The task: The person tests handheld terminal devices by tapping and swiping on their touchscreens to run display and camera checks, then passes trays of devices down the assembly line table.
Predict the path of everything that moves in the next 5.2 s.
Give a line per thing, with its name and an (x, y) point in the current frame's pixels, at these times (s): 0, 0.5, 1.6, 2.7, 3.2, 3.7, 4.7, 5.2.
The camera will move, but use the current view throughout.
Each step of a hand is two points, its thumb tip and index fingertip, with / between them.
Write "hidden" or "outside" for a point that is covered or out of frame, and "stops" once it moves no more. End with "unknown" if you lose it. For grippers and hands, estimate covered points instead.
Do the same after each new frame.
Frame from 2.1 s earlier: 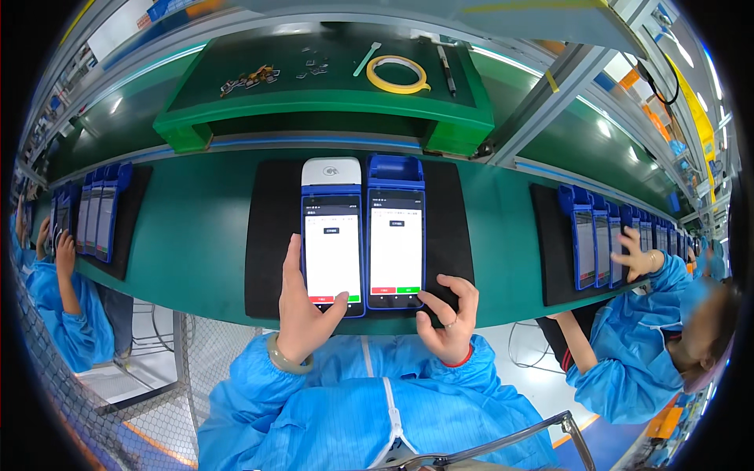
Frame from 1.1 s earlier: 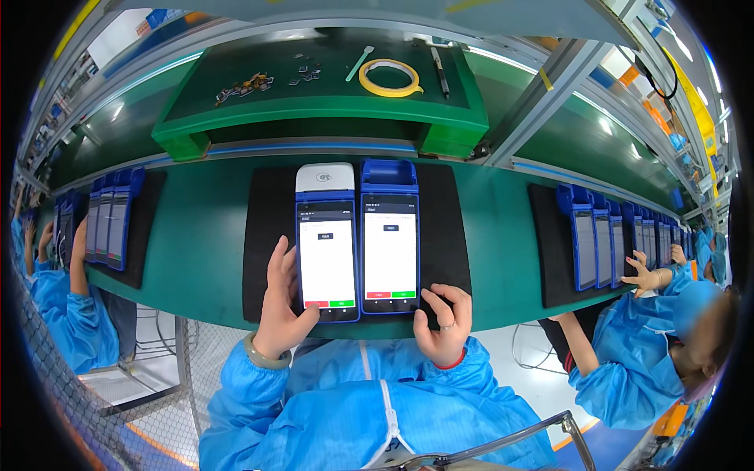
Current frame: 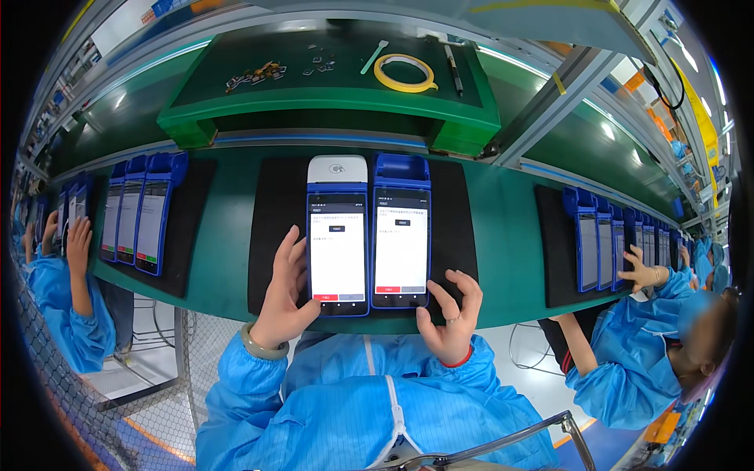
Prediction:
black tray with two terminals, one white-topped: (364, 235) (364, 235) (364, 235) (440, 240) (456, 233) (481, 231) (528, 219) (516, 215)
black tray with three blue terminals: (146, 219) (146, 219) (146, 219) (146, 219) hidden hidden hidden (147, 202)
left hand: (318, 301)/(296, 228) (309, 310)/(297, 229) (315, 305)/(297, 229) (311, 269)/(331, 216) (328, 258)/(346, 216) (350, 256)/(381, 212) (415, 238)/(434, 209) (226, 217)/(232, 192)
right hand: (419, 308)/(430, 285) (409, 314)/(413, 294) (457, 292)/(482, 266) (489, 308)/(508, 301) (482, 309)/(499, 299) (473, 314)/(488, 302) (454, 289)/(469, 283) (481, 284)/(483, 278)

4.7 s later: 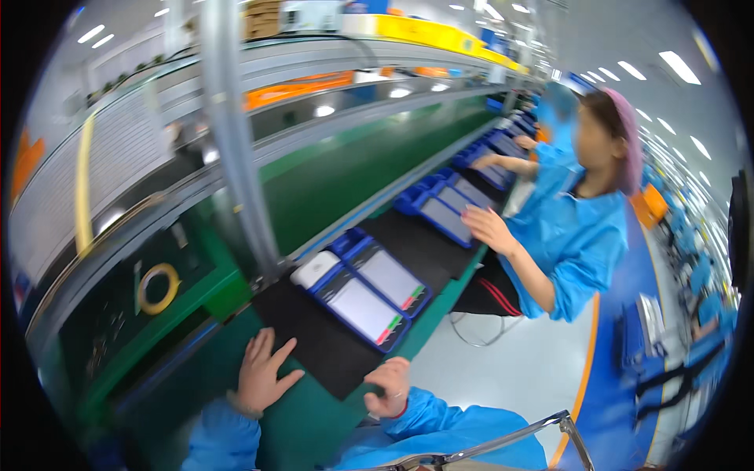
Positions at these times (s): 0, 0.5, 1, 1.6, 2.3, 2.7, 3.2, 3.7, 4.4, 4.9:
left hand: (302, 380)/(292, 346) (179, 463)/(165, 442) outside (307, 371)/(301, 371) (165, 451)/(150, 432) (218, 470)/(166, 438) (230, 464)/(170, 435) (205, 426)/(168, 408) (185, 403)/(159, 388) (189, 406)/(161, 391)
right hand: (363, 392)/(367, 379) (382, 365)/(377, 361) (388, 362)/(382, 358) (387, 367)/(380, 364) (350, 405)/(332, 396) (316, 441)/(297, 429) (295, 435)/(275, 419) (278, 324)/(276, 302) (264, 299)/(259, 288) (261, 314)/(252, 308)

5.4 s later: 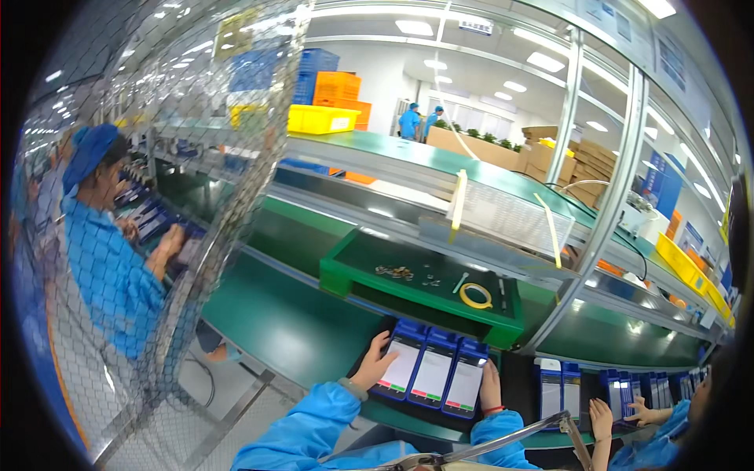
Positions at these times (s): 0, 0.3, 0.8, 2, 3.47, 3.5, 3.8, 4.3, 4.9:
left hand: (397, 355)/(387, 332) (392, 364)/(383, 339) (385, 372)/(380, 344) (370, 391)/(376, 346) (372, 391)/(378, 345) (373, 390)/(378, 345) (373, 392)/(379, 345) (368, 393)/(381, 346) (384, 391)/(382, 347)
right hand: (485, 365)/(485, 358) (477, 372)/(483, 361) (475, 380)/(482, 369) (465, 416)/(488, 392) (436, 427)/(438, 410) (431, 426)/(432, 408) (425, 419)/(426, 402) (471, 428)/(478, 412) (463, 427)/(472, 413)

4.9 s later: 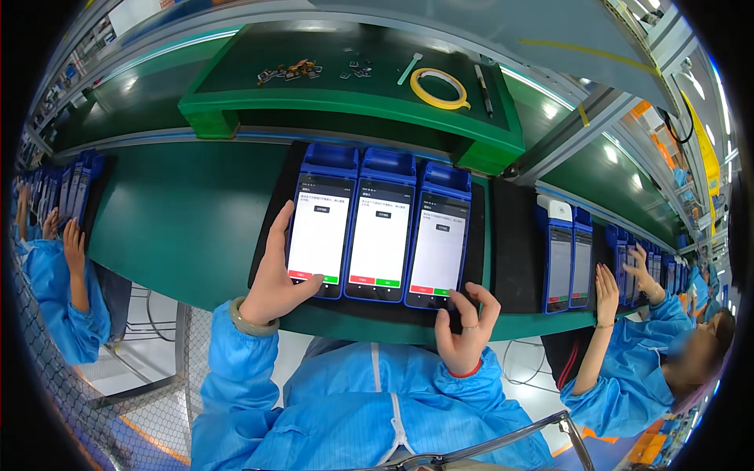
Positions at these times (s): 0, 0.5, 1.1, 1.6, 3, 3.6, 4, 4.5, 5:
left hand: (314, 276)/(292, 205) (309, 276)/(287, 204) (268, 236)/(249, 202) (277, 250)/(255, 212) (309, 287)/(297, 209) (306, 292)/(300, 212) (301, 295)/(300, 212) (303, 295)/(303, 213) (313, 291)/(303, 210)
right hand: (441, 312)/(452, 293) (416, 313)/(421, 292) (460, 313)/(477, 291) (459, 319)/(475, 305) (393, 314)/(400, 288) (454, 309)/(461, 292) (452, 312)/(454, 301) (418, 324)/(423, 302) (414, 320)/(427, 296)

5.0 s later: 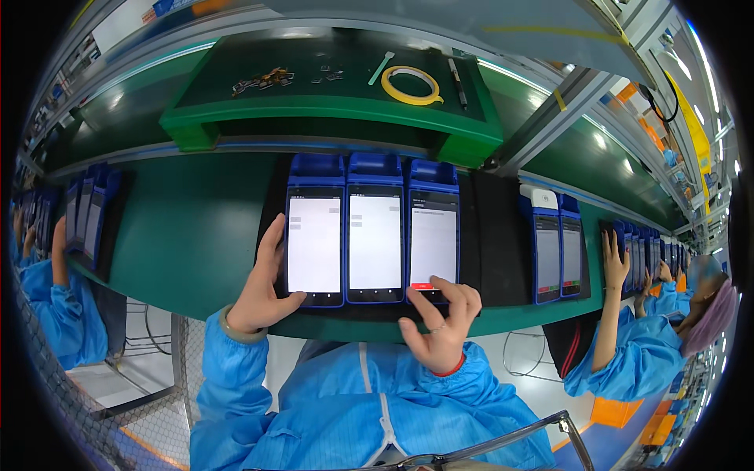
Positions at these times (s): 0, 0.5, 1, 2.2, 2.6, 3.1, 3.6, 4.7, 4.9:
left hand: (298, 294)/(283, 215) (287, 300)/(281, 215) (288, 299)/(283, 216) (305, 286)/(284, 214) (298, 291)/(284, 214) (295, 292)/(282, 214) (286, 282)/(280, 217) (278, 192)/(281, 169) (310, 194)/(313, 169)
right hand: (401, 318)/(411, 293) (437, 309)/(450, 291) (363, 320)/(368, 294) (404, 309)/(413, 288) (445, 304)/(452, 287) (449, 301)/(469, 280) (447, 299)/(468, 279) (451, 321)/(467, 308) (444, 324)/(459, 311)

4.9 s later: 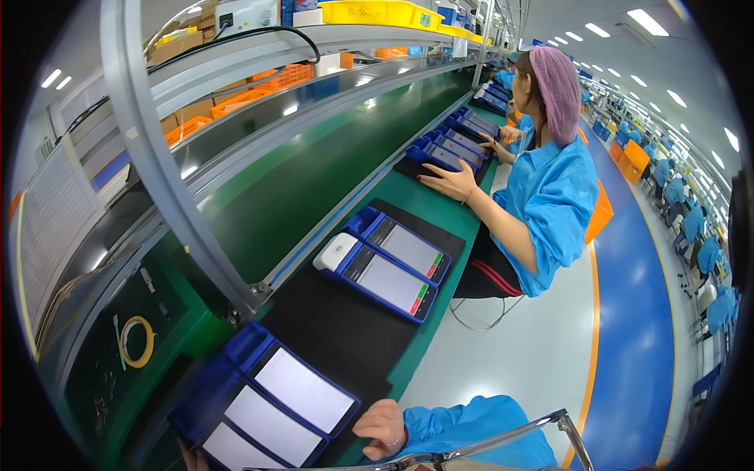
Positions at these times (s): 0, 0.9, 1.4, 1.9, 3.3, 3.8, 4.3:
black tray with two terminals, one white-topped: (377, 272) (377, 272) (377, 272) (377, 272) (377, 272) (393, 244) (352, 287)
black tray with three blue terminals: (264, 414) (305, 379) (303, 404) (392, 270) (403, 237) (437, 179) (437, 179)
left hand: (200, 452)/(184, 433) (247, 422)/(235, 402) (255, 453)/(252, 439) (339, 316)/(343, 303) (376, 259)/(374, 254) (378, 269)/(378, 274) (325, 333)/(322, 338)
right hand: (359, 448)/(356, 430) (393, 316)/(388, 307) (336, 328)/(342, 327) (439, 197)/(442, 199) (436, 192)/(425, 190) (423, 339)/(416, 326) (406, 380)/(399, 371)

